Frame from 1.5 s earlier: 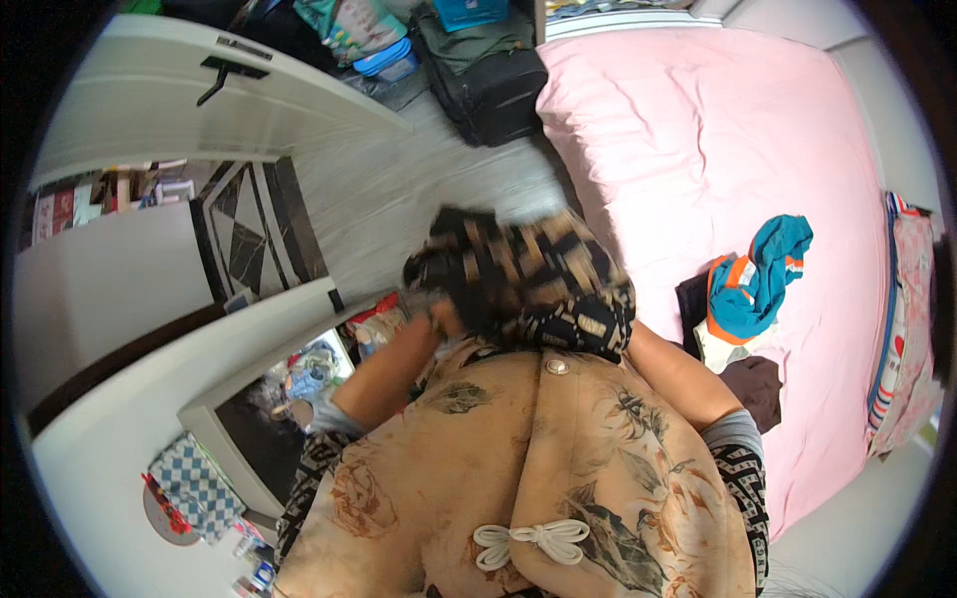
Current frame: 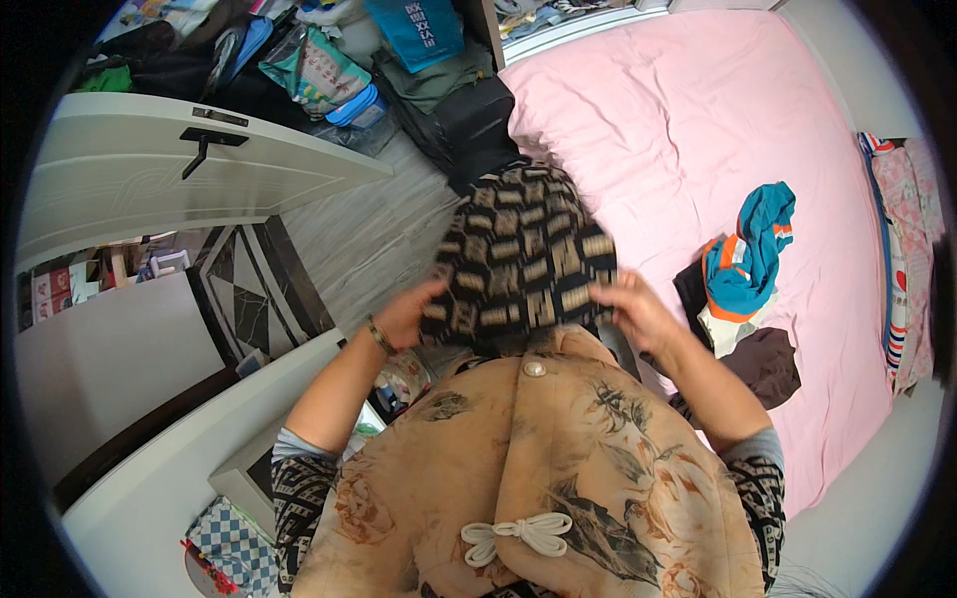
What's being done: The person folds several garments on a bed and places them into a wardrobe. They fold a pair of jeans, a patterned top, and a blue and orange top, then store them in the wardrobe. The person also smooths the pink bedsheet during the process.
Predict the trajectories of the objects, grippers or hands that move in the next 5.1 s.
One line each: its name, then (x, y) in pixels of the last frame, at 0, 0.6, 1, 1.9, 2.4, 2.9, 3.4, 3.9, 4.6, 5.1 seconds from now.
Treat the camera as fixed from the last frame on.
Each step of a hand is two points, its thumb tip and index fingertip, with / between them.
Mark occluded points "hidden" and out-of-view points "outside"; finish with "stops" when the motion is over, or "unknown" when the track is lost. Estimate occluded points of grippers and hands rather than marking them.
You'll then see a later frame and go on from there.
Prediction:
black and beige patterned pants: (520, 251) (529, 311) (574, 293) (710, 94) (620, 203) (626, 194) stops
left hand: (441, 280)/(464, 281) (468, 345)/(485, 316) (507, 319)/(525, 297) (626, 69)/(661, 69) (548, 238)/(565, 239) (565, 222)/(569, 226) (604, 156)/(613, 142) (603, 185)/(605, 178) (605, 168)/(604, 163) (603, 161)/(602, 148)
right hand: (589, 294)/(575, 286) (578, 366)/(570, 345) (626, 319)/(612, 297) (761, 160)/(761, 143) (632, 270)/(631, 266) (648, 262)/(641, 249) (657, 250)/(651, 237) (654, 252)/(651, 239) (650, 255)/(646, 240) (646, 258)/(642, 243)

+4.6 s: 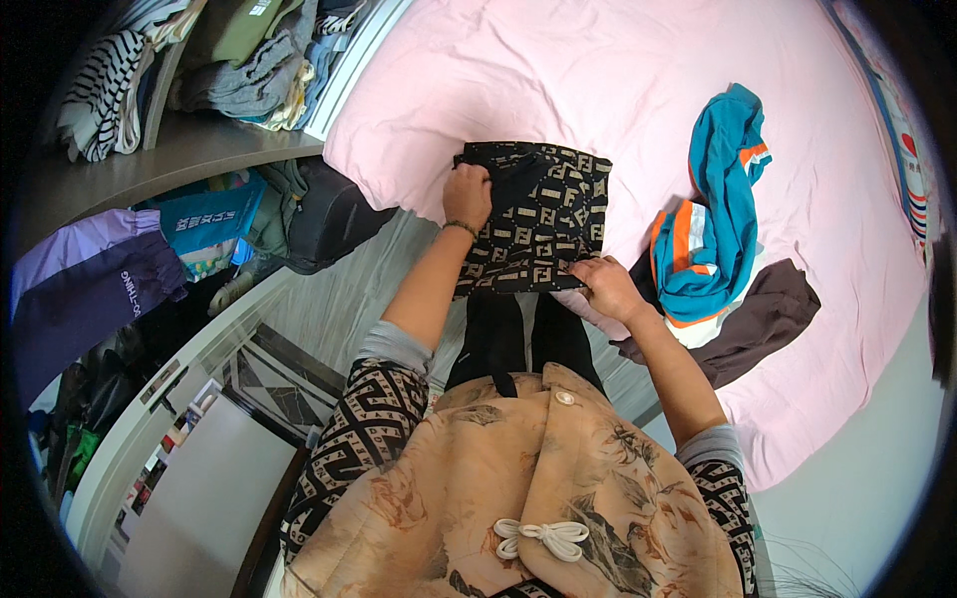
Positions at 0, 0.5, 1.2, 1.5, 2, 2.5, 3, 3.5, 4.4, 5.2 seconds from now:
black and beige patterned pants: (535, 217) (534, 219) (538, 216) (537, 216) (538, 217) (536, 216) (534, 219) (532, 219) (531, 224) (535, 190)
left hand: (494, 189)/(491, 184) (489, 179)/(480, 165) (506, 204)/(501, 181) (514, 207)/(517, 195) (493, 202)/(492, 190) (503, 212)/(508, 200) (499, 218)/(506, 202) (468, 217)/(452, 207) (462, 284)/(481, 278) (477, 192)/(470, 168)
right hand: (580, 288)/(570, 271) (577, 292)/(567, 275) (573, 300)/(569, 281) (571, 301)/(570, 281) (576, 303)/(572, 284) (574, 301)/(570, 285) (562, 186)/(547, 172) (579, 186)/(588, 180) (607, 275)/(589, 280) (641, 217)/(654, 211)

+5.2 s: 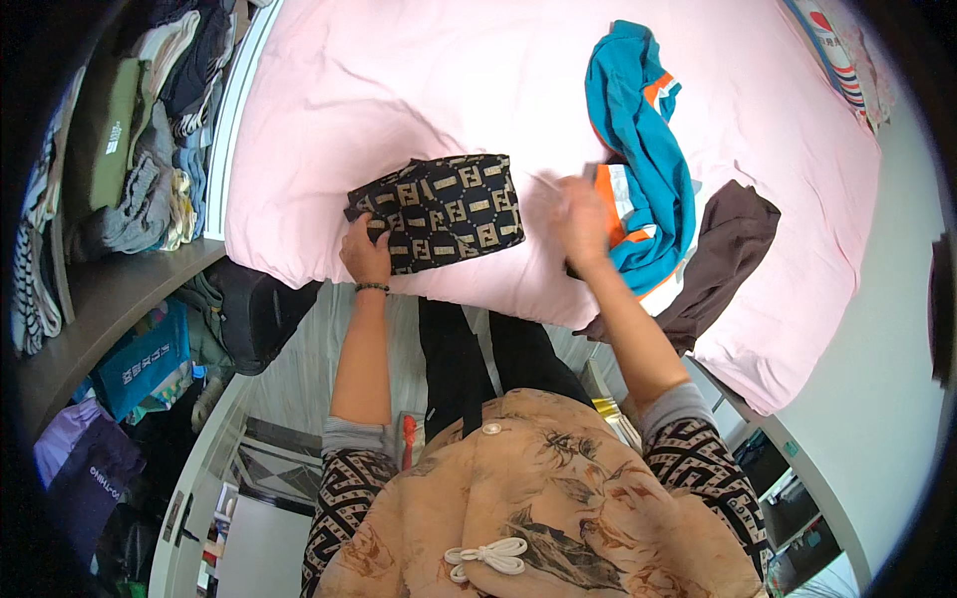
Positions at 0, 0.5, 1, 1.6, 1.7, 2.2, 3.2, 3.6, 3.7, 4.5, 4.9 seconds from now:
black and beige patterned pants: (441, 211) (429, 230) stops
teal pants with orange and white stripes: (640, 164) (623, 234) (415, 397) outside outside outside outside outside outside outside outside
left hand: (383, 235)/(367, 215) (442, 223)/(489, 222) (319, 412)/(397, 355) (317, 595)/(280, 564) outside outside outside unknown
right hand: (558, 200)/(570, 189) (574, 362)/(577, 334) (657, 436)/(598, 374) outside outside outside unknown

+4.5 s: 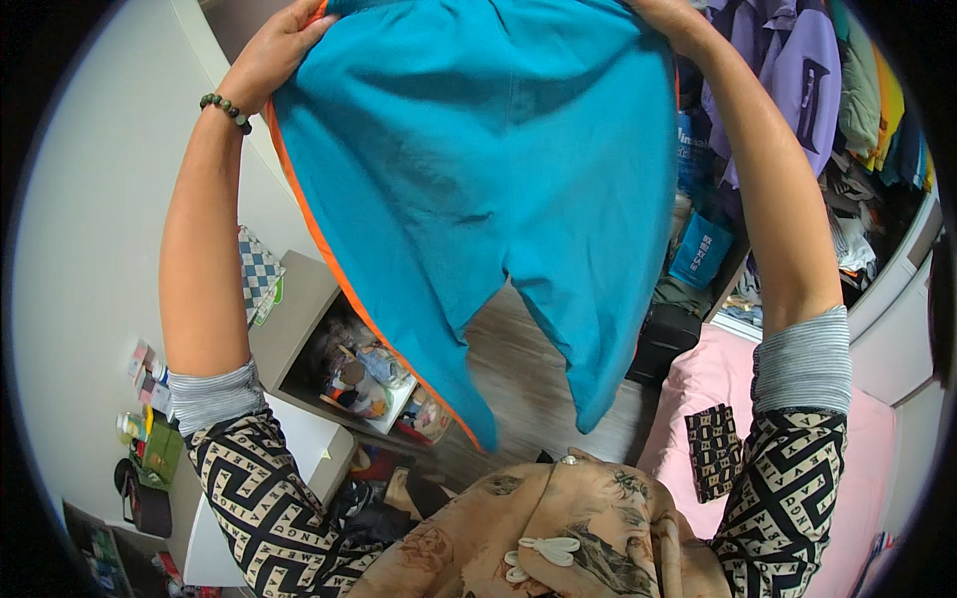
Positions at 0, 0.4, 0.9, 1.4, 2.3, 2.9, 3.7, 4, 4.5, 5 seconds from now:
teal pants with orange and white stripes: (486, 172) (475, 173) (490, 169) (505, 180) (459, 239) (562, 313) (595, 382) (610, 337) (634, 303) (662, 334)
left hand: (338, 14)/outside (332, 10)/outside outside outside (415, 82)/(415, 79) (464, 209)/(460, 202) (552, 332)/(552, 332) (598, 345)/(604, 336) (547, 302)/(564, 314) (597, 442)/(589, 457)
right hand: outside outside outside outside (343, 357)/(355, 342) (587, 325)/(599, 328) (664, 337)/(661, 344) (599, 364)/(624, 340) (685, 275)/(695, 258) (712, 264)/(722, 254)

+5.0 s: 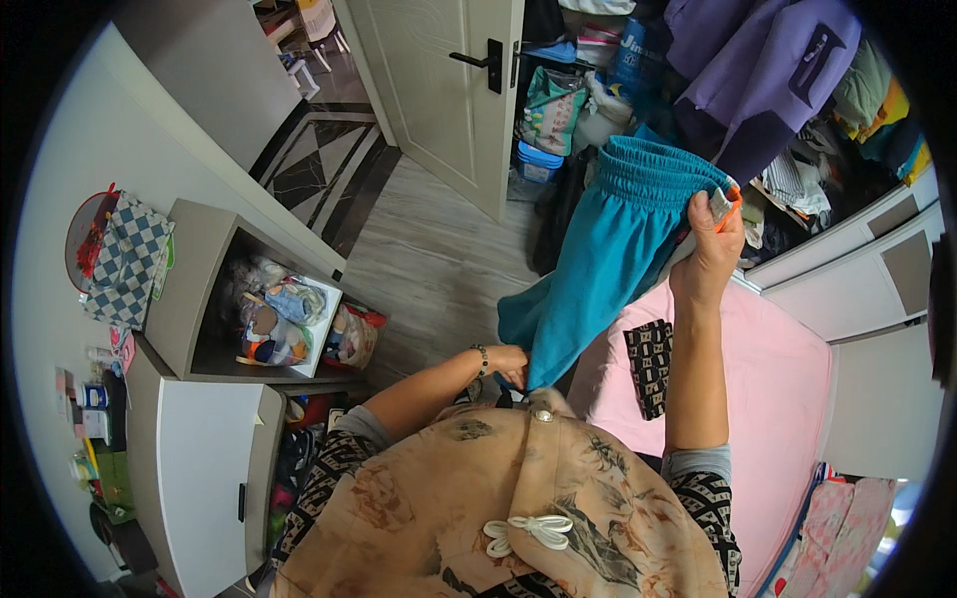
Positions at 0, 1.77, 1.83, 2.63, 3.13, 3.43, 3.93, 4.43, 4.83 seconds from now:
teal pants with orange and white stripes: (613, 254) (614, 198) (618, 198) (572, 322) (544, 339) (554, 260) (568, 232) (562, 252) (565, 250)
left hand: (539, 364)/(530, 380) (448, 175)/(451, 173) (452, 175)/(458, 176) (579, 379)/(587, 359) (606, 359)/(619, 328) (553, 277)/(567, 244) (488, 189)/(502, 189) (498, 200)/(503, 196) (501, 193)/(500, 192)
right hand: (694, 193)/(701, 183) (767, 145)/(758, 145) (784, 144)/(773, 145) (620, 162)/(627, 163) (619, 319)/(606, 321) (645, 221)/(628, 220) (615, 205)/(611, 201) (631, 233)/(639, 227) (637, 256)/(640, 242)

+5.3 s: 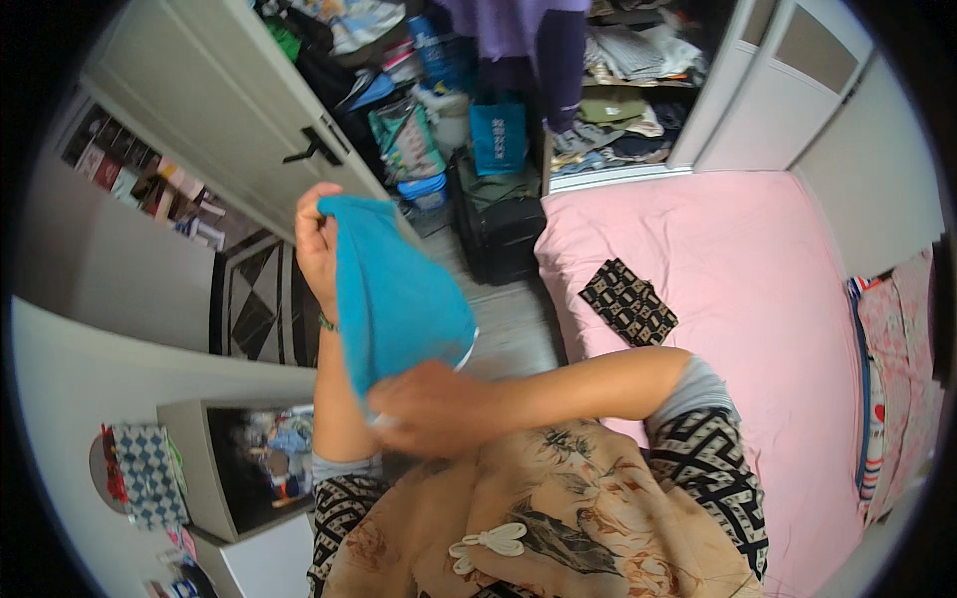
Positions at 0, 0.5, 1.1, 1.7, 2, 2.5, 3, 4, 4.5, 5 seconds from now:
teal pants with orange and white stripes: (392, 299) (477, 467) (535, 373) (534, 243) (560, 384) (580, 373) (530, 289) (560, 361) (581, 355) (499, 360)
left hand: (340, 208)/(341, 197) (592, 460)/(594, 451) (454, 435)/(476, 416) (446, 266)/(456, 255) (479, 397)/(489, 389) (527, 416)/(542, 384) (485, 286)/(495, 276) (433, 311)/(504, 310) (618, 355)/(626, 327) (515, 348)/(538, 329)
right hand: (379, 432)/(380, 413) (437, 347)/(434, 344) (600, 392)/(585, 404) (605, 249)/(582, 255) (616, 382)/(606, 394) (619, 347)/(611, 356) (624, 248)/(606, 251) (680, 370)/(645, 349) (651, 317)/(607, 285) (507, 354)/(495, 354)

